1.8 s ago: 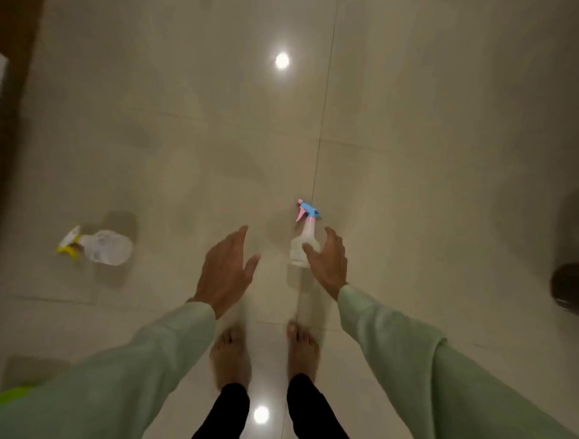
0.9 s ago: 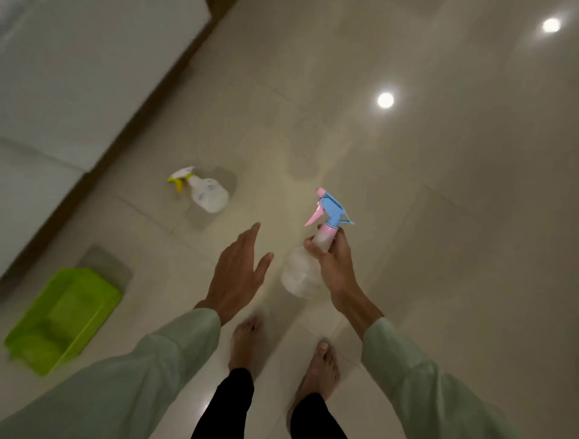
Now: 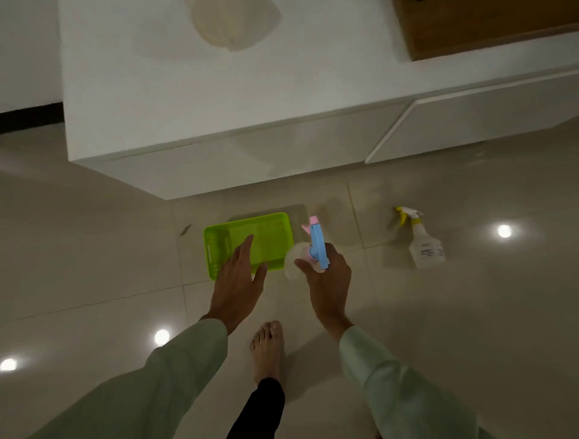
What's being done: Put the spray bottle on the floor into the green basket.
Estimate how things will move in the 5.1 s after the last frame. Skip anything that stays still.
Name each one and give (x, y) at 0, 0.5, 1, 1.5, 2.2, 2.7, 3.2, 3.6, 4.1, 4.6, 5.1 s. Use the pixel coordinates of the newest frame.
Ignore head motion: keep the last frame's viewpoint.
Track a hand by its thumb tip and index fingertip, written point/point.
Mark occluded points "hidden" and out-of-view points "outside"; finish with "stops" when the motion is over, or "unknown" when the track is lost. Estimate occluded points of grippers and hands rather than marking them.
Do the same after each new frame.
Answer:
spray bottle with blue and pink trigger: (308, 256) (270, 232) stops
spray bottle with yellow and white trigger: (422, 243) (422, 243) (422, 243) (422, 243) (420, 250) (407, 235) (234, 245) (218, 239) (224, 238) stops
left hand: (266, 263)/(251, 233) (246, 239)/(233, 221) (247, 234)/(238, 212) (407, 237)/(403, 212) (414, 233)/(410, 216) (366, 241)/(356, 216) (194, 258)/(187, 235) (184, 246)/(179, 228) (186, 242)/(180, 224) (143, 223)/(138, 189) (124, 5)/outside
right hand: (294, 261)/(309, 250) (264, 235)/(271, 228) (280, 244)/(290, 217) (429, 251)/(446, 234) (413, 239)/(416, 240) (405, 221)/(404, 218) (225, 249)/(239, 236) (212, 242)/(219, 237) (215, 249)/(230, 234) (199, 217)/(213, 184) outside

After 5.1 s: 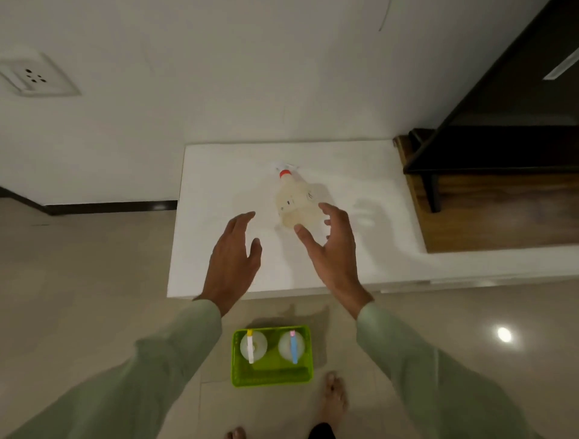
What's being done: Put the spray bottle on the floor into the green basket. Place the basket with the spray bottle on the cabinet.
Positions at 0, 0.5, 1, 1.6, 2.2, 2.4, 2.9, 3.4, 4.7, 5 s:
spray bottle with white trigger and red collar: (294, 198) (291, 199) (283, 218) (284, 355) (272, 376) (270, 372) (271, 367) stops
left hand: (256, 239)/(253, 212) (257, 199)/(253, 179) (228, 216)/(235, 193) (223, 324)/(231, 295) (237, 375)/(242, 352) (236, 373)/(238, 348) (241, 372)/(239, 347) (254, 362)/(250, 345) (254, 357)/(247, 345) (249, 371)/(242, 348)
right hand: (299, 225)/(320, 204) (278, 177)/(292, 182) (275, 205)/(285, 198) (272, 337)/(296, 325) (264, 379)/(275, 371) (263, 375)/(271, 367) (265, 384)/(281, 361) (290, 358)/(303, 340) (292, 354)/(301, 337) (271, 378)/(283, 361)

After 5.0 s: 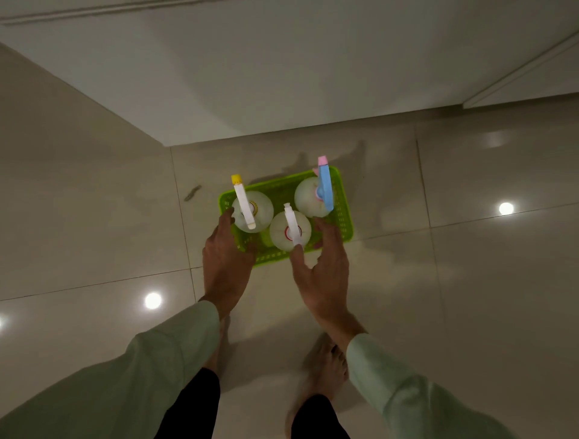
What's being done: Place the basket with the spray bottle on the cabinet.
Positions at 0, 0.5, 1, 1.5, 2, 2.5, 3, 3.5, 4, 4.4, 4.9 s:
spray bottle with blue and pink trigger: (317, 195) (317, 195) (317, 195) (317, 195) (317, 195) (317, 195) (323, 194) (501, 102) hidden outside outside
spray bottle with yellow and white trigger: (252, 209) (252, 209) (250, 210) (250, 210) (251, 211) (250, 210) (247, 208) (243, 146) hidden outside outside
spray bottle with white trigger and red collar: (290, 230) (288, 229) (290, 230) (289, 229) (290, 230) (291, 230) (291, 233) (362, 220) hidden outside outside
green plastic basket: (287, 215) (287, 215) (287, 215) (287, 215) (287, 215) (287, 215) (286, 218) (359, 185) hidden outside outside
left hand: (256, 242)/(238, 208) (252, 248)/(235, 211) (258, 231)/(240, 204) (251, 218)/(246, 206) (256, 226)/(248, 204) (241, 243)/(212, 223) (228, 248)/(228, 231) (188, 246)/(206, 195) unknown
right hand: (295, 245)/(311, 221) (288, 227)/(295, 238) (285, 231)/(304, 220) (289, 230)/(296, 238) (280, 232)/(296, 234) (339, 224)/(359, 203) (355, 226)/(343, 207) (517, 218)/(493, 166) outside outside outside

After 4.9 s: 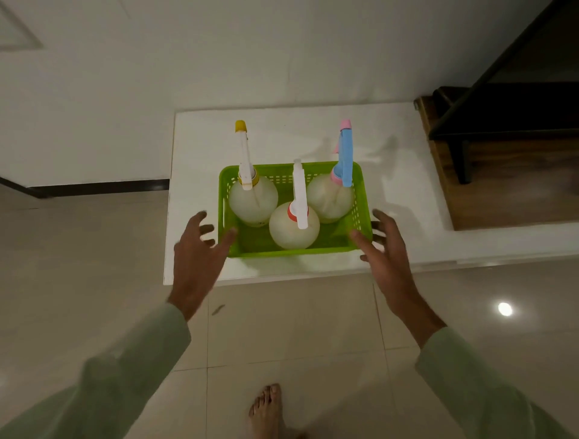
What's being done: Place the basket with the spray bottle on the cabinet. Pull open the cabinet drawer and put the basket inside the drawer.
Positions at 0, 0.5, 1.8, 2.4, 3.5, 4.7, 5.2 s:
white cabinet drawer: (294, 276) (294, 276) (320, 333) (327, 363) (328, 385) (329, 413) (329, 413)
left hand: (233, 229)/(207, 211) (258, 304)/(265, 307) (258, 349)/(264, 341) (296, 383)/(301, 363) (297, 413)/(300, 387) (269, 332)/(266, 312) (227, 234)/(218, 210)
right hand: (355, 231)/(371, 212) (334, 294)/(327, 292) (360, 342)/(359, 334) (362, 361)/(346, 344) (367, 400)/(354, 370) (375, 335)/(376, 313) (362, 227)/(360, 201)

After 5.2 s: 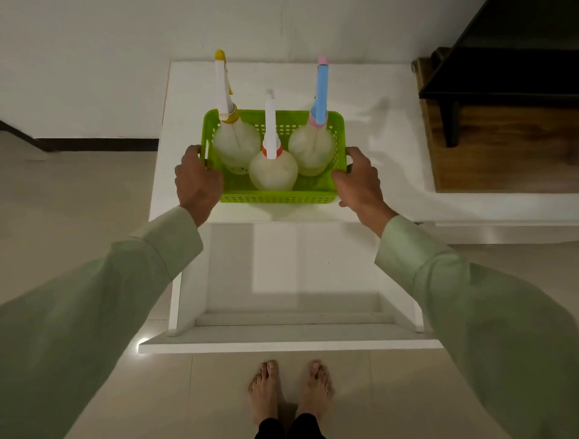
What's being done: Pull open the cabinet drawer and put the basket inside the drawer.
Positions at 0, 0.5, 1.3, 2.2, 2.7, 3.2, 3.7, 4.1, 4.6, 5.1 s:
spray bottle with blue and pink trigger: (313, 138) (329, 153) (323, 261) (312, 273) (316, 278) (316, 278) (316, 278) hidden hidden hidden
spray bottle with yellow and white trigger: (234, 134) (235, 155) (255, 261) (258, 272) (262, 277) (262, 277) (262, 277) hidden hidden hidden
spray bottle with white trigger and red collar: (273, 163) (283, 190) (289, 291) (286, 296) (290, 302) (290, 302) (290, 302) hidden hidden hidden
green plastic basket: (273, 158) (283, 178) (289, 277) (286, 287) (290, 291) (290, 291) (290, 291) hidden hidden hidden
white cabinet drawer: (291, 345) (291, 345) (291, 345) (291, 345) (291, 345) (292, 332) (292, 281) (292, 244) (292, 231) (289, 234)
left hand: (208, 173)/(202, 152) (200, 202)/(201, 172) (235, 295)/(233, 275) (240, 299)/(239, 287) (268, 328)/(263, 312) (266, 338)/(272, 323) (267, 282)/(259, 233) (265, 246)/(259, 220) (258, 228)/(256, 213) (263, 231)/(262, 209)
right hand: (338, 175)/(339, 152) (365, 206)/(355, 173) (349, 299)/(342, 273) (334, 293)/(334, 290) (319, 331)/(323, 307) (334, 337)/(317, 321) (329, 282)/(319, 234) (328, 244)/(317, 208) (339, 226)/(320, 209) (320, 237)/(313, 204)

